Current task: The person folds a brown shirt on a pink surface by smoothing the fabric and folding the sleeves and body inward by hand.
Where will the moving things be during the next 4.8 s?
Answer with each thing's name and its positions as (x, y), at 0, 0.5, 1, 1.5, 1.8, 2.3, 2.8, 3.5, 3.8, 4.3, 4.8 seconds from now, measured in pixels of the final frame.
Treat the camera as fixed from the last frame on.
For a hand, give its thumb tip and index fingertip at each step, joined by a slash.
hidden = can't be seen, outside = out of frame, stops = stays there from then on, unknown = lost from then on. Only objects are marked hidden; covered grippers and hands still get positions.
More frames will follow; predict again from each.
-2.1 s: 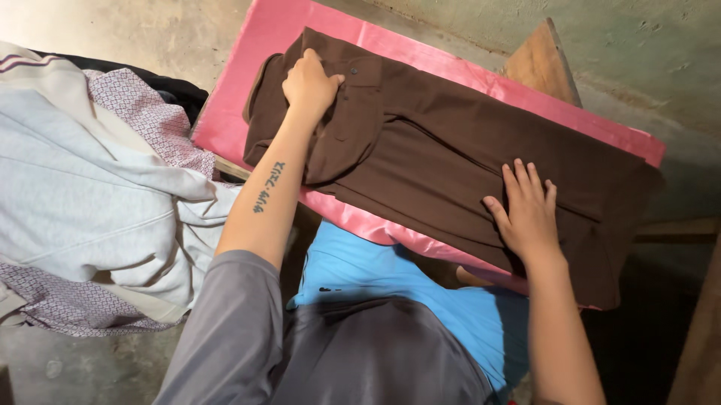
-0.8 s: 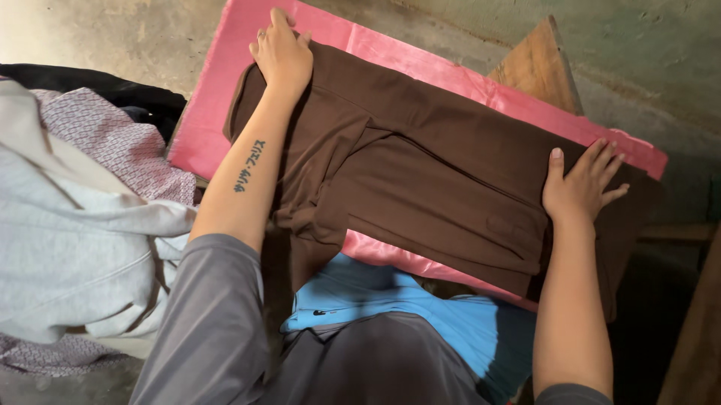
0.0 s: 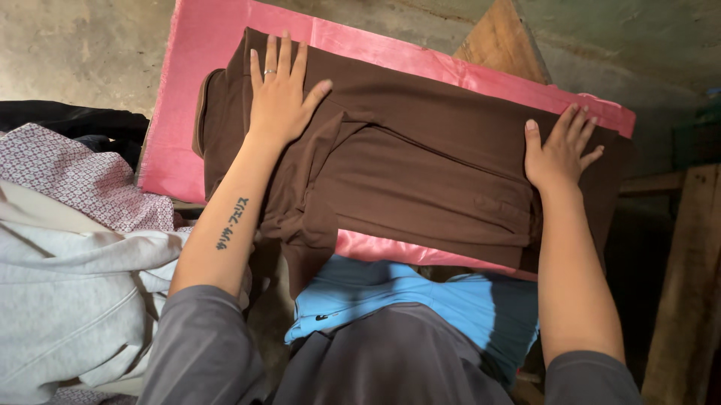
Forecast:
brown long-sleeved shirt: (403, 154) (408, 159) (417, 155) (413, 155) (416, 159) (426, 161) (413, 161) (405, 164) (392, 158) (402, 164) (414, 166)
left hand: (329, 83)/(303, 44) (326, 136)/(332, 123) (334, 141)/(328, 133) (336, 69)/(300, 30) (338, 76)/(306, 30) (384, 115)/(391, 84) (391, 118)/(396, 84) (393, 126)/(419, 100) (439, 130)/(441, 90) (380, 77)/(381, 54) (392, 79)/(381, 62)
right hand: (530, 124)/(577, 106) (442, 156)/(449, 145) (449, 160)/(459, 150) (543, 122)/(593, 113) (557, 131)/(611, 123) (467, 126)/(494, 98) (413, 135)/(442, 96) (468, 117)/(515, 91) (458, 123)/(507, 94) (500, 132)/(553, 112) (508, 142)/(559, 122)

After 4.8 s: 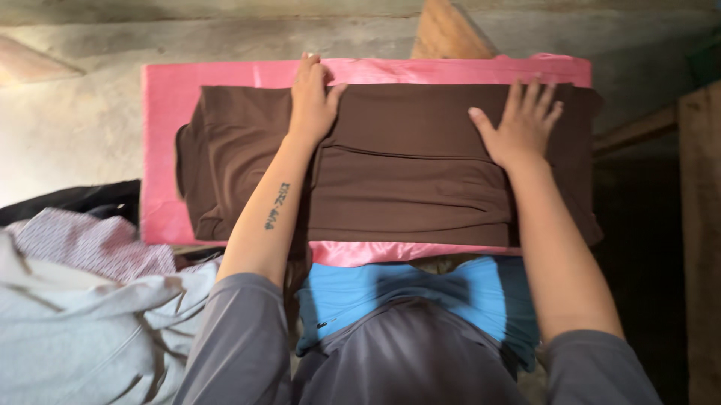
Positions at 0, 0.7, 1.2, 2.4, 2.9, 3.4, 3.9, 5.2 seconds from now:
brown long-sleeved shirt: (389, 162) (371, 154) (364, 146) (370, 149) (363, 154) (369, 149) (371, 150) (354, 142)
left hand: (342, 86)/(327, 75) (251, 80)/(210, 59) (250, 70)/(208, 53) (246, 77)/(208, 59) (248, 77)/(210, 60) (247, 79)/(210, 60) (247, 78)/(210, 60) (236, 89)/(233, 77)
right hand: (473, 112)/(522, 77) (495, 87)/(551, 69) (303, 121)/(324, 78) (569, 67)/(545, 82) (551, 85)/(517, 111) (599, 65)/(572, 84) (579, 75)/(578, 87) (422, 93)/(435, 57)

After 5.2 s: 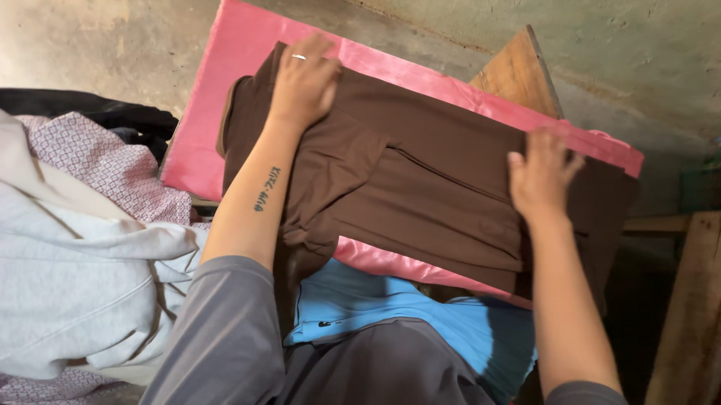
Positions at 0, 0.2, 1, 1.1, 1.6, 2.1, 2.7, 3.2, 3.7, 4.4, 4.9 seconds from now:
brown long-sleeved shirt: (426, 177) (422, 173) (410, 172) (409, 174) (407, 177) (416, 179) (419, 178) (418, 163) (396, 164) stops
left hand: (333, 80)/(336, 67) (348, 99)/(361, 81) (354, 95)/(354, 53) (356, 96)/(355, 52) (357, 92)/(355, 49) (405, 107)/(389, 65) (438, 128)/(400, 87) (327, 60)/(292, 27) (309, 65)/(290, 56) (317, 63)/(291, 37) (404, 85)/(385, 51)
right hand: (508, 158)/(530, 130) (427, 137)/(429, 108) (436, 152)/(460, 109) (462, 159)/(491, 118) (560, 179)/(604, 156) (557, 177)/(599, 155) (561, 170)/(603, 147) (570, 164)/(613, 141) (372, 121)/(398, 80) (516, 162)/(569, 144) (634, 183)/(646, 180)

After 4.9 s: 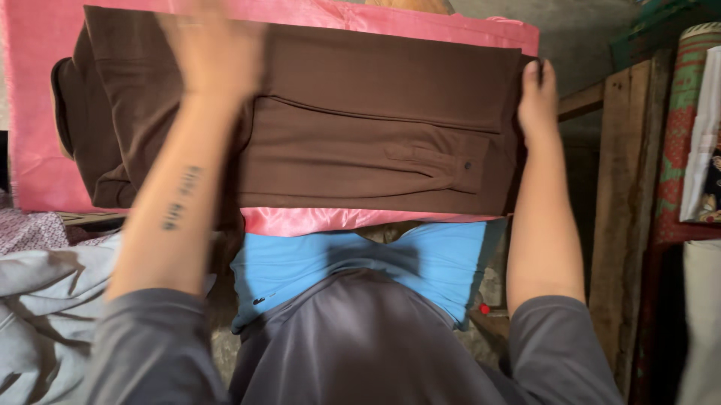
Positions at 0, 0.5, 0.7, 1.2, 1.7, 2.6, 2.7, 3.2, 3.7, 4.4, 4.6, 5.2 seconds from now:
brown long-sleeved shirt: (306, 118) (303, 116) (308, 117) (299, 113) (306, 106) (272, 98) (262, 96) (248, 98) (265, 101) (288, 99) (292, 96) (260, 117)
left hand: (257, 26)/outside (437, 149)/(439, 102) (436, 149)/(436, 103) (425, 142)/(421, 95) (375, 117)/(347, 73) (127, 39)/(73, 14) (119, 41)/(70, 17) (126, 39)/(85, 11) (129, 33)/(77, 16) (197, 235)/(177, 236) (243, 231)/(264, 228) (230, 272)/(199, 267)
right hand: (530, 63)/(544, 58) (546, 62)/(545, 71) (562, 62)/(566, 66) (456, 93)/(490, 50) (472, 77)/(503, 38) (291, 80)/(294, 28) (271, 87)/(259, 34) (173, 71)/(135, 27) (198, 28)/outside (242, 232)/(222, 226) (227, 264)/(201, 256) (215, 291)/(194, 251)

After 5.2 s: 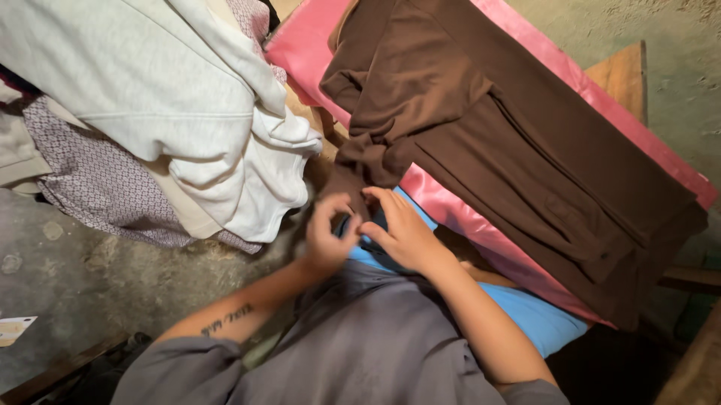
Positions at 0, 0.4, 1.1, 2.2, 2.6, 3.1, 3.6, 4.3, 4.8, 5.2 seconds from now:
brown long-sleeved shirt: (507, 137) (504, 137) (503, 138) (501, 160) (494, 152) (499, 155) (506, 161) (503, 142) (492, 131) (488, 134)
left hand: (355, 221)/(344, 200) (381, 207)/(366, 175) (433, 17)/(422, 41) (421, 39)/(411, 32) (426, 33)/(416, 25) (434, 22)/(433, 23) (467, 80)/(469, 68) (460, 104)/(455, 99) (453, 27)/(446, 8) (450, 37)/(444, 4)
right hand: (359, 229)/(366, 188) (403, 188)/(399, 163) (678, 135)/(666, 120) (622, 227)/(623, 220) (611, 203)/(607, 217) (623, 226)/(627, 237) (606, 222)/(627, 217) (481, 142)/(500, 116) (450, 129)/(460, 127) (446, 144)/(449, 143)

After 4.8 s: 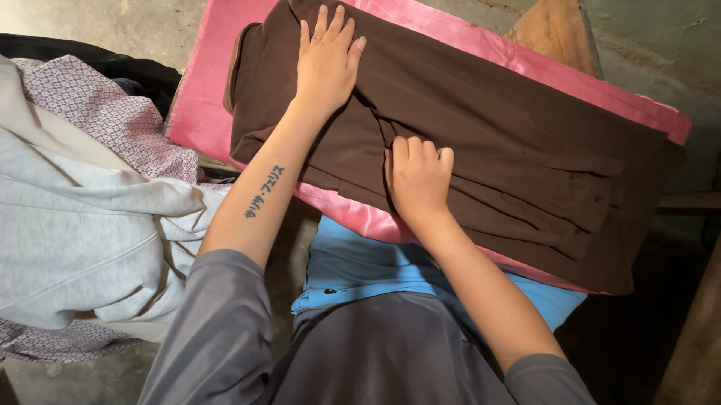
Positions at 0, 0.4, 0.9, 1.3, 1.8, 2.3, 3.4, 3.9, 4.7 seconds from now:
brown long-sleeved shirt: (437, 137) (435, 139) (436, 148) (453, 153) (459, 157) (451, 154) (445, 156) (453, 157) (451, 162)
left hand: (361, 40)/(350, 19) (364, 49)/(347, 14) (449, 135)/(446, 88) (460, 175)/(472, 123) (460, 176)/(472, 130) (493, 165)/(501, 134) (377, 56)/(335, 16) (384, 54)/(347, 11) (375, 37)/outside
right hand: (389, 153)/(398, 149) (392, 169)/(394, 167) (462, 148)/(495, 121) (508, 156)/(547, 130) (543, 130)/(552, 132) (499, 156)/(528, 136) (504, 163)/(540, 137) (405, 173)/(416, 170) (397, 190)/(402, 189)

